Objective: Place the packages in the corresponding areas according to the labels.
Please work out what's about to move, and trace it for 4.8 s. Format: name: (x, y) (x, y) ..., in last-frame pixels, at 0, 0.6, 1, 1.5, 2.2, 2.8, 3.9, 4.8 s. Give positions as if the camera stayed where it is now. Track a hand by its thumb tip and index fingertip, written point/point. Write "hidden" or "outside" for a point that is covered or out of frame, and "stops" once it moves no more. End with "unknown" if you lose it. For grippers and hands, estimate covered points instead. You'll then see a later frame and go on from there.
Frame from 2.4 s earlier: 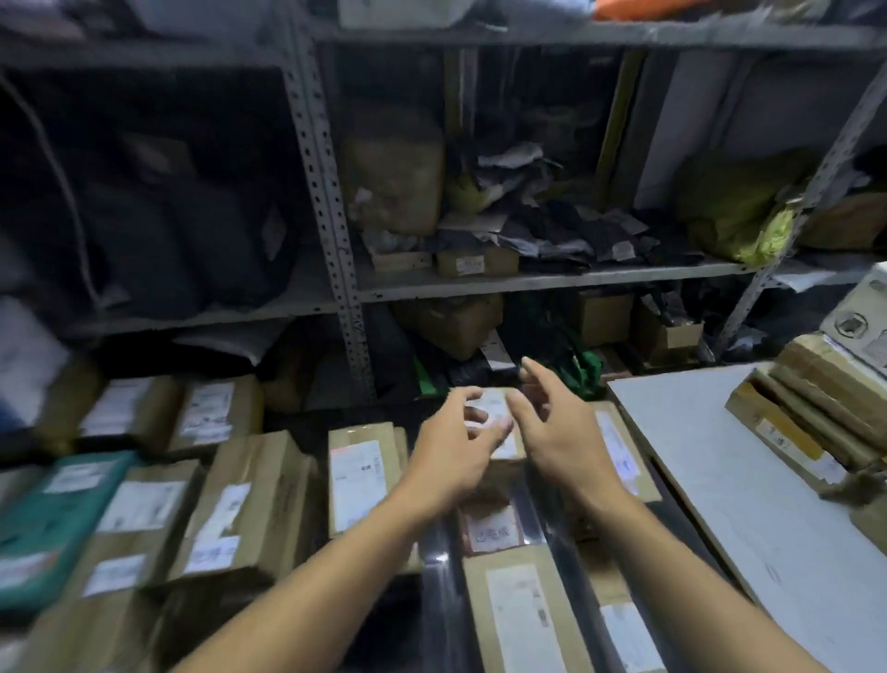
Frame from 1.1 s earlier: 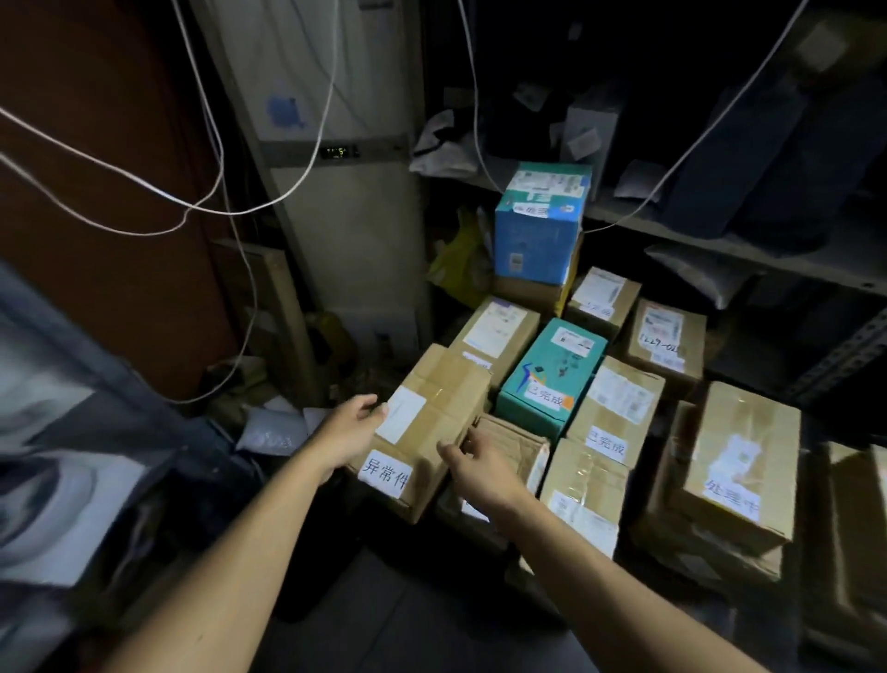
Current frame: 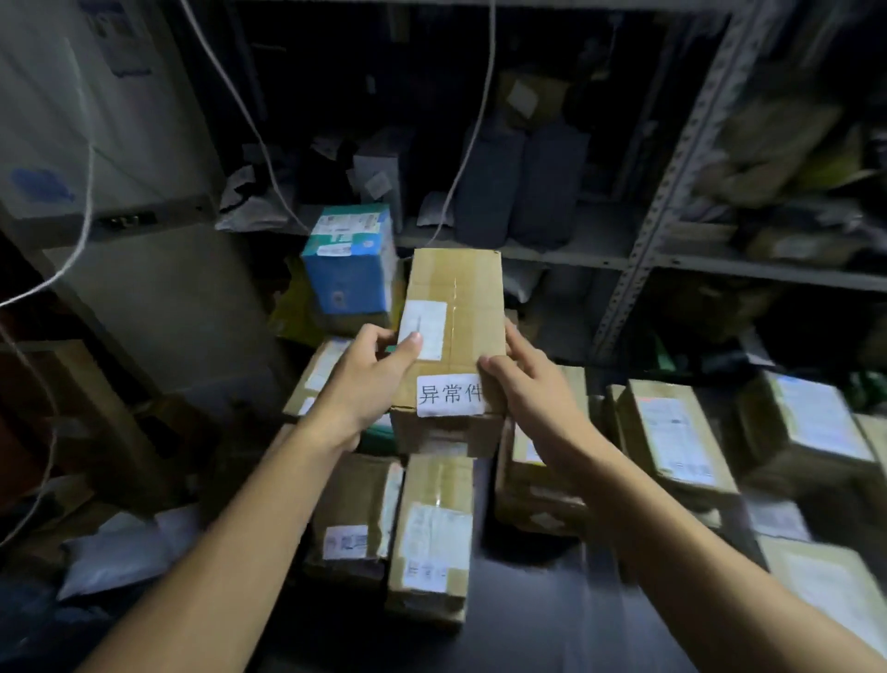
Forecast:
tall taped cardboard box labeled 异常件: (450, 340) outside outside outside outside outside stops
small worn cardboard box labeled 待处理: (355, 513) (355, 513) (355, 513) (355, 513) (355, 513) (355, 513) (361, 501) (479, 453)
left hand: (417, 332)/(408, 343) outside outside outside outside (797, 358)/(755, 333) (337, 508)/(321, 491) (450, 451)/(437, 427)
right hand: (483, 360)/(464, 322) outside outside outside outside (820, 363)/(819, 327) (379, 504)/(372, 501) (503, 466)/(502, 425)

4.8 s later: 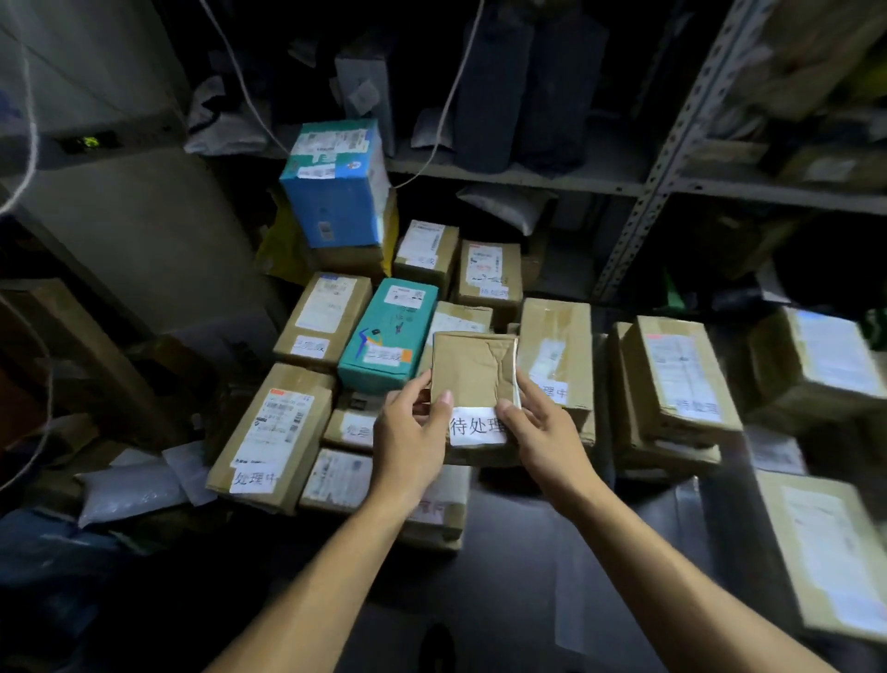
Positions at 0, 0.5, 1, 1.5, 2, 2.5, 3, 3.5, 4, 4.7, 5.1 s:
small worn cardboard box labeled 待处理: (474, 391) (615, 407) (662, 439) (708, 518) (754, 382) (701, 343) stops
teal box labeled 已完成: (388, 333) (388, 333) (388, 333) (388, 333) (388, 333) (388, 333) (388, 333) (388, 333) (396, 330) (404, 323) (448, 307)
left hand: (444, 389)/(430, 365) (582, 403)/(570, 369) (639, 445)/(624, 405) (692, 532)/(684, 494) (744, 379)/(728, 351) (701, 336)/(676, 317) (679, 328)/(644, 309) (463, 316)/(449, 301) (348, 335)/(341, 321) (374, 322)/(366, 306) (417, 305)/(410, 283)
right hand: (500, 404)/(500, 362) (635, 419)/(646, 378) (688, 453)/(704, 410) (739, 539)/(756, 502) (798, 395)/(799, 361) (742, 345)/(741, 324) (761, 330)/(778, 319) (547, 302)/(550, 282) (409, 339)/(413, 331) (415, 331)/(427, 322) (472, 325)/(481, 305)

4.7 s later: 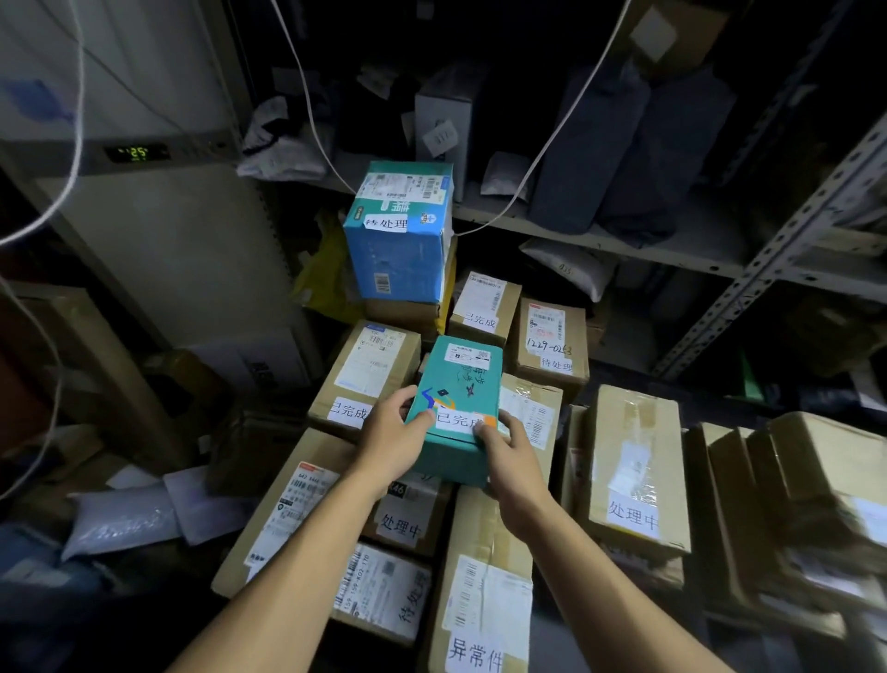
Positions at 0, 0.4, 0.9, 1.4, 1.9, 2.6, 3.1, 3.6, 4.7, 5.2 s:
teal box labeled 已完成: (459, 402) (521, 403) outside outside outside outside outside outside stops
left hand: (430, 407)/(421, 383) (499, 411)/(491, 383) outside outside outside outside outside outside (465, 559)/(454, 519) (464, 584)/(459, 549)
right hand: (478, 423)/(489, 408) (562, 442)/(570, 412) outside outside outside outside outside outside (537, 571)/(542, 538) (518, 622)/(508, 578)

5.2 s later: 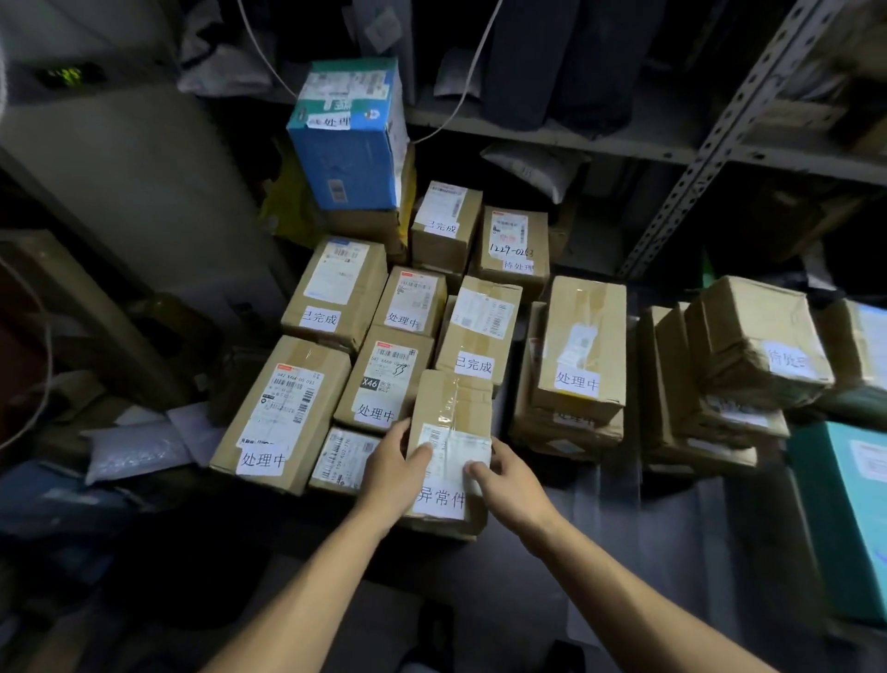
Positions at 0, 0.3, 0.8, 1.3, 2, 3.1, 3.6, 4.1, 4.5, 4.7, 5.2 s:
flat cardboard box with wide shipping label, marked 异常件: (448, 451) (477, 443) (613, 441) outside outside outside outside outside outside stops
left hand: (427, 443)/(423, 419) (453, 437)/(447, 412) (586, 431)/(587, 401) (868, 437)/(847, 393) outside outside outside outside outside (864, 291)/(853, 261) (474, 313)/(471, 303)
right hand: (473, 467)/(467, 439) (513, 469)/(499, 434) (671, 475)/(656, 429) outside outside outside outside outside outside outside (525, 332)/(531, 306)

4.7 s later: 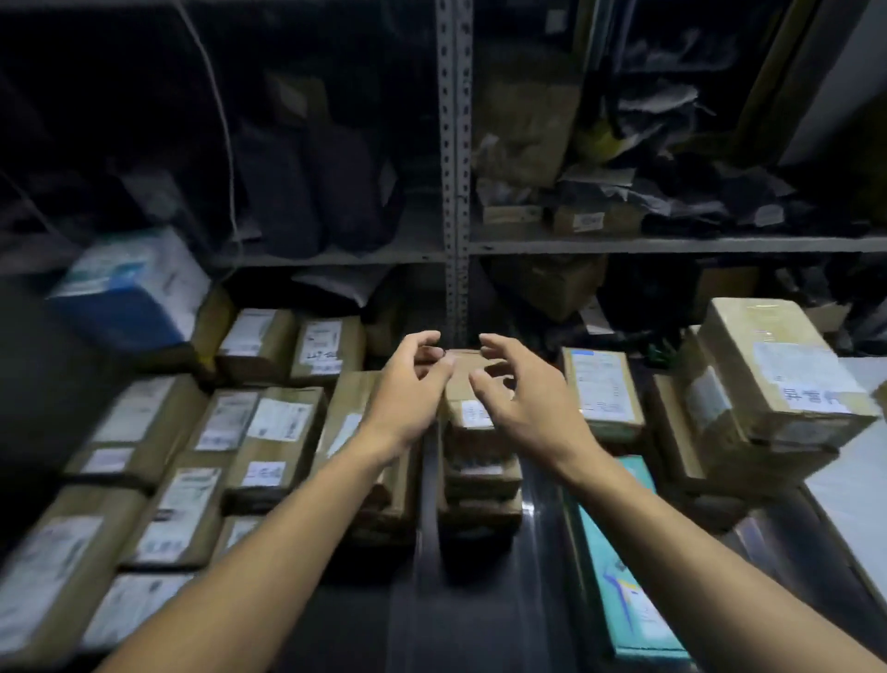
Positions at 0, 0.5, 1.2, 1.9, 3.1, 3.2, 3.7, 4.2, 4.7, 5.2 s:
cardboard box labeled 已完成: (274, 441) (274, 441) (234, 419) (351, 400) (633, 484) (635, 509) stops
left hand: (448, 356)/(441, 334) (226, 428)/(231, 418) (197, 450)/(198, 429) (265, 399)/(263, 384) (549, 451)/(549, 430) (574, 464)/(571, 441) (597, 497)/(587, 472) (562, 484)/(555, 458) (326, 490)/(326, 468) (183, 580)/(196, 559)
right hand: (471, 372)/(476, 336) (247, 439)/(268, 412) (223, 444)/(248, 419) (356, 435)/(374, 411) (685, 540)/(683, 515) (691, 562)/(686, 536) (684, 562)/(683, 543) (658, 505)/(668, 467) (348, 487)/(356, 445) (248, 586)/(276, 565)

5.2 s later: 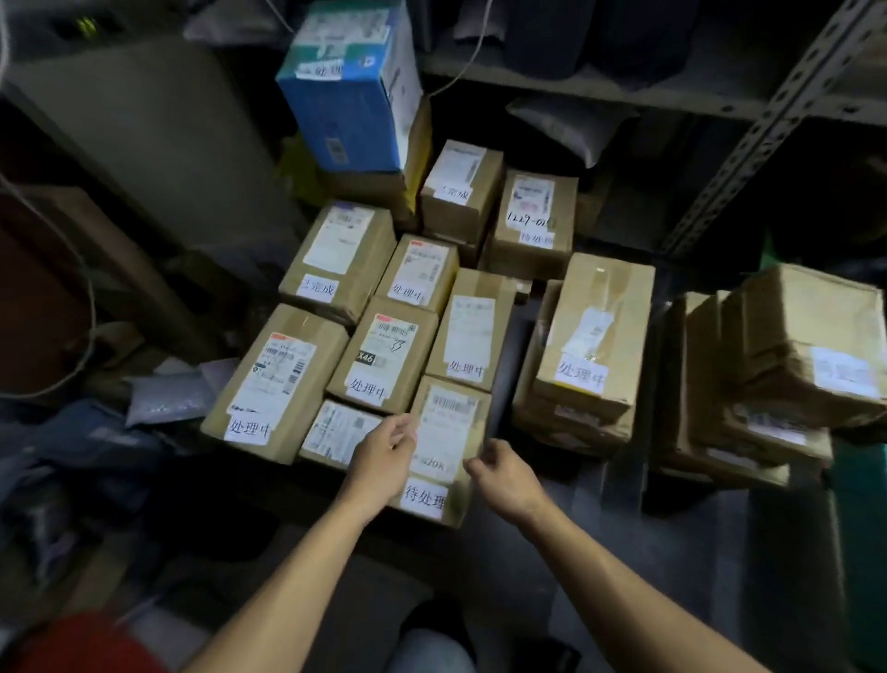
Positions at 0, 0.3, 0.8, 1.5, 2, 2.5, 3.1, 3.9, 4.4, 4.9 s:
cardboard box with 20元 shipping label, marked 待处理: (441, 448) (438, 448) (437, 458) (609, 439) outside outside outside (751, 622) (702, 579) (694, 576)
left hand: (410, 435)/(414, 416) (403, 444)/(403, 421) (396, 448)/(410, 431) (461, 393)/(480, 388) outside outside outside (718, 613)/(752, 602) (675, 580)/(683, 549) (671, 580)/(653, 527)
right hand: (466, 459)/(481, 442) (449, 469)/(460, 460) (455, 472)/(473, 446) (678, 491)/(667, 420) outside outside outside (795, 658)/(774, 619) (738, 613)/(732, 585) (732, 612)/(723, 584)

